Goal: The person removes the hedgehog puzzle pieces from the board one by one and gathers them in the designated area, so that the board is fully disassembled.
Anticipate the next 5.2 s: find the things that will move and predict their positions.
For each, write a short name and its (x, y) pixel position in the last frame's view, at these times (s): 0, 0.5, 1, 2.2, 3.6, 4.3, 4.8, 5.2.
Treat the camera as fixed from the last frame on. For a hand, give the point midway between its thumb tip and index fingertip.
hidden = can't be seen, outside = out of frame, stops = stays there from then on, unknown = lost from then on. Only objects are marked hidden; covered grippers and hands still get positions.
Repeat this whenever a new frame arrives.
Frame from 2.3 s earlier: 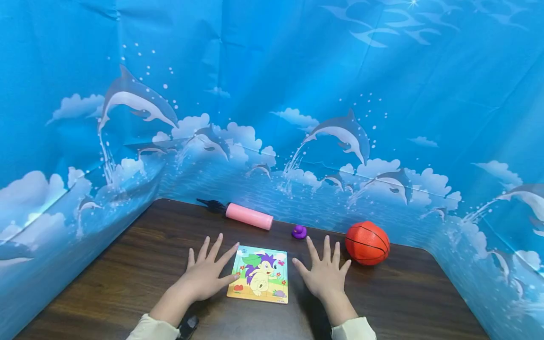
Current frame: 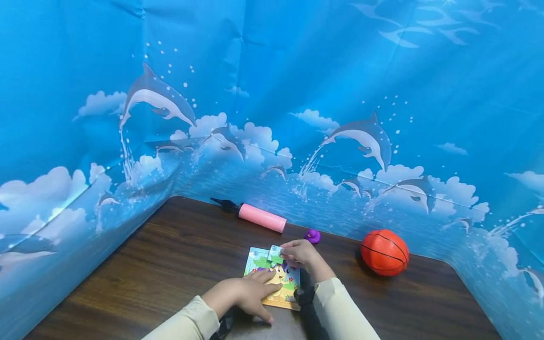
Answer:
puzzle corner piece with sky and green treetop: (276, 254) (318, 266) stops
puzzle edge piece with green leaves and purple spikes: (275, 261) (275, 261) (275, 261) (271, 256) (339, 274) (344, 276) stops
right hand: (275, 251) (317, 262) (298, 253) (261, 263) (338, 268) (337, 264) (279, 269) (278, 272)

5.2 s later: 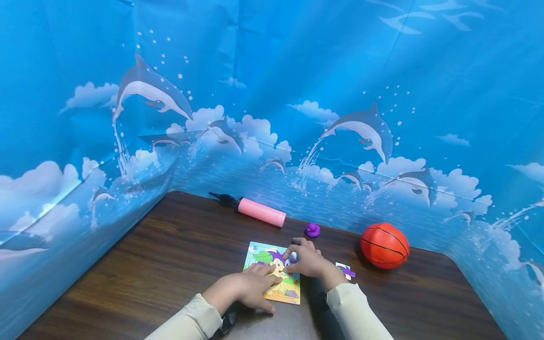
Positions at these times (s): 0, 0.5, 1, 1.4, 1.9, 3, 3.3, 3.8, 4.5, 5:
puzzle corner piece with pink butterfly: (292, 259) (292, 257) (289, 257) (297, 253) (349, 277) (374, 284) stops
puzzle edge piece with red flower and purple spikes: hidden hidden hidden hidden hidden hidden (256, 268) (256, 268) (259, 259) (267, 251)
left hand: (273, 296) (274, 296) (274, 297) (273, 297) (273, 296) (274, 284) (256, 257) (246, 262) (245, 264) unknown
right hand: (277, 267) (276, 266) (275, 264) (293, 249) (345, 271) (363, 272) (304, 258) (246, 267) (248, 264) (258, 255)

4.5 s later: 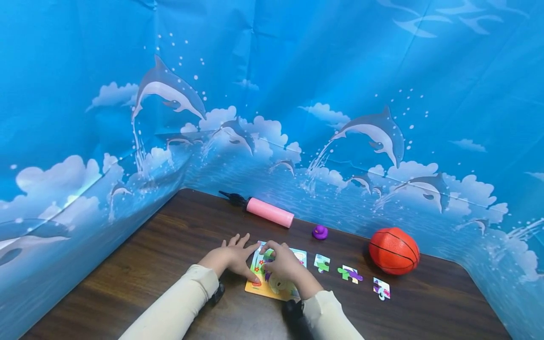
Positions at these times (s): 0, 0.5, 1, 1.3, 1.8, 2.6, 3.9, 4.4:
puzzle edge piece with red flower and purple spikes: (267, 258) (274, 251) (313, 275) (321, 282) stops
puzzle center piece with cream hedgehog body: (279, 271) (279, 271) (279, 271) (279, 271) (279, 271) (279, 271) (280, 267) (282, 260)
right hand: (255, 262) (266, 254) (312, 270) (322, 278) (319, 271) (271, 268) (271, 266) (275, 259)

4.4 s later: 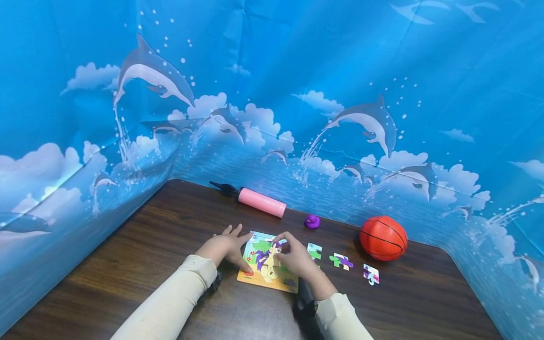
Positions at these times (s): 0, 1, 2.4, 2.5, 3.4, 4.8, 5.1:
puzzle center piece with cream hedgehog body: (275, 251) (343, 283) stops
puzzle edge piece with red flower and cream tab: (288, 266) (288, 266) (290, 264) (290, 264) (289, 259) (370, 292) (370, 292)
right hand: (268, 250) (343, 276) (276, 266) (276, 266) (286, 255) (375, 285) (343, 270)

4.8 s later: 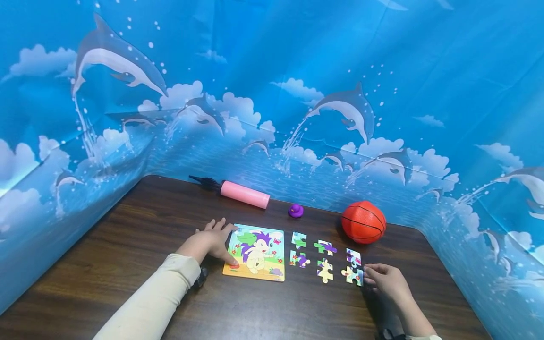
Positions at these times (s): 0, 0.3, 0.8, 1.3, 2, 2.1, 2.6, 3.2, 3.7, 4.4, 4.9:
puzzle corner piece with red mushroom: (235, 266) (235, 266) (235, 266) (236, 262) (244, 252) (255, 253) (297, 280) (296, 283) stops
right hand: (358, 269) (327, 257) (239, 259) (234, 262) (248, 246) (258, 249) (294, 271) (293, 267) (253, 263) (248, 267) (251, 257)

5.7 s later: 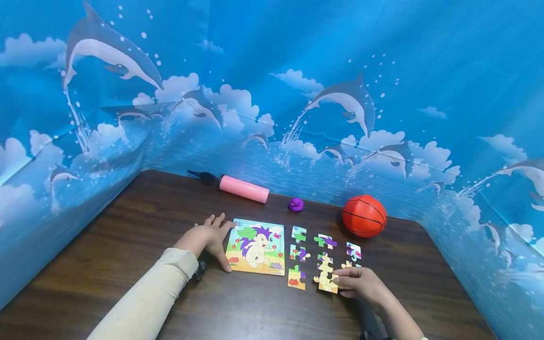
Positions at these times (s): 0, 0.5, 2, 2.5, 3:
right hand: (326, 279) (322, 277) (264, 260) (278, 249) unknown

